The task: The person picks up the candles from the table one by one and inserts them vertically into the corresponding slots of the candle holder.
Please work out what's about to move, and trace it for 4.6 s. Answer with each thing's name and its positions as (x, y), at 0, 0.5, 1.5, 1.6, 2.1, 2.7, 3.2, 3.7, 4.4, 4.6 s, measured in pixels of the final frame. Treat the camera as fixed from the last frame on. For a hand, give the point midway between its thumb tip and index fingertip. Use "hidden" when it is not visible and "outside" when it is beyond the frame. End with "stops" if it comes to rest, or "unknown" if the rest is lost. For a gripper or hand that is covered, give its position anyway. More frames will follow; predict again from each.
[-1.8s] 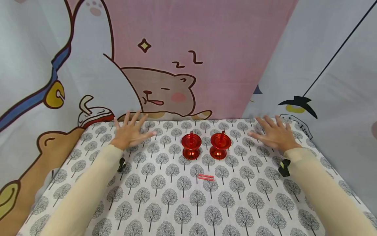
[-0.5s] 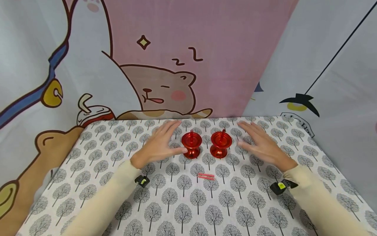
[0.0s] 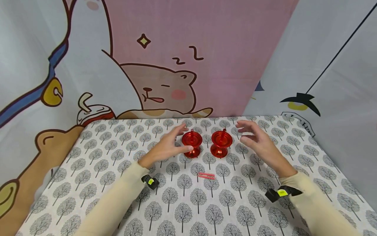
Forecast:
thin red candle: (207, 174) (207, 174) (207, 174) (207, 174) (204, 172) (204, 172) (205, 169) (204, 167) (202, 166) (202, 165)
right hand: (242, 130) (228, 151) (209, 170) (209, 171) (209, 171) (211, 171) (211, 172) (210, 171) (206, 168) (205, 167)

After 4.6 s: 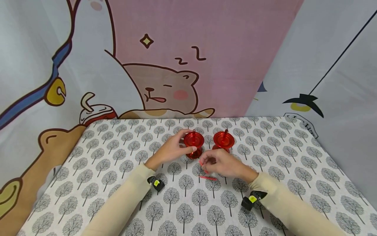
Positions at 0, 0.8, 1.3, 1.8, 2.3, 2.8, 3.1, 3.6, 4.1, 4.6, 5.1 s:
thin red candle: (204, 165) (203, 153) (201, 140) (200, 133) (199, 128) (198, 128) (197, 128) stops
right hand: (207, 167) (205, 153) (204, 141) (203, 134) (202, 130) (202, 127) (202, 127) (201, 128) stops

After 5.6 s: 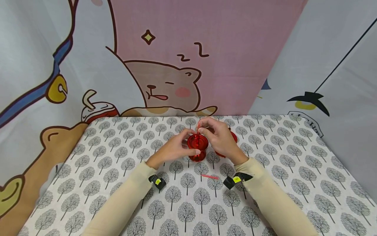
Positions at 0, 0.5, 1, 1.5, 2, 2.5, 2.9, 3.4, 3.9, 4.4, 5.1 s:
left hand: (202, 142) (202, 143) (202, 143) (202, 143) (201, 142) (200, 140) (199, 138) (198, 135) (192, 125) (219, 145) (226, 145)
right hand: (202, 129) (202, 130) (204, 123) (216, 114) (231, 109) (236, 119) (232, 131) (231, 138) (232, 139) (230, 140) (230, 142)

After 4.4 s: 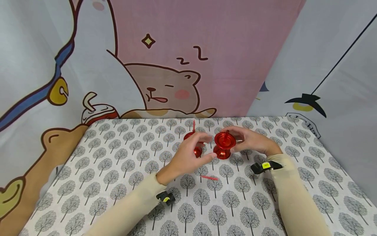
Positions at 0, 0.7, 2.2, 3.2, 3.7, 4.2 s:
thin red candle: (209, 178) (209, 178) (209, 178) (208, 177) (214, 180) (229, 175)
left hand: (218, 146) (225, 147) (227, 139) (228, 142) stops
right hand: (229, 142) (229, 144) (220, 175) (215, 181) (224, 181) (236, 179)

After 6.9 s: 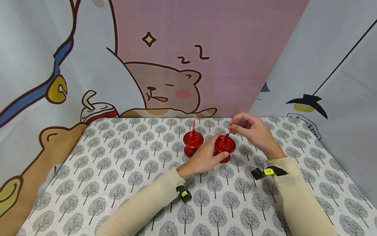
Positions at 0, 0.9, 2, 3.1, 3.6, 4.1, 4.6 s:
right hand: (236, 126) (234, 129) (232, 132) stops

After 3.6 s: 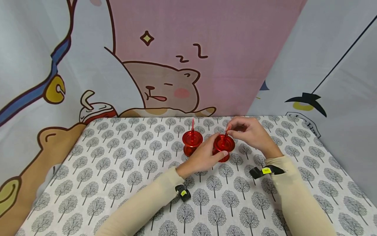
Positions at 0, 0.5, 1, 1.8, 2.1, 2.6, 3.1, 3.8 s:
right hand: (232, 132) (232, 132) (232, 133) (231, 139) (230, 142) (230, 144) (230, 143) (230, 141)

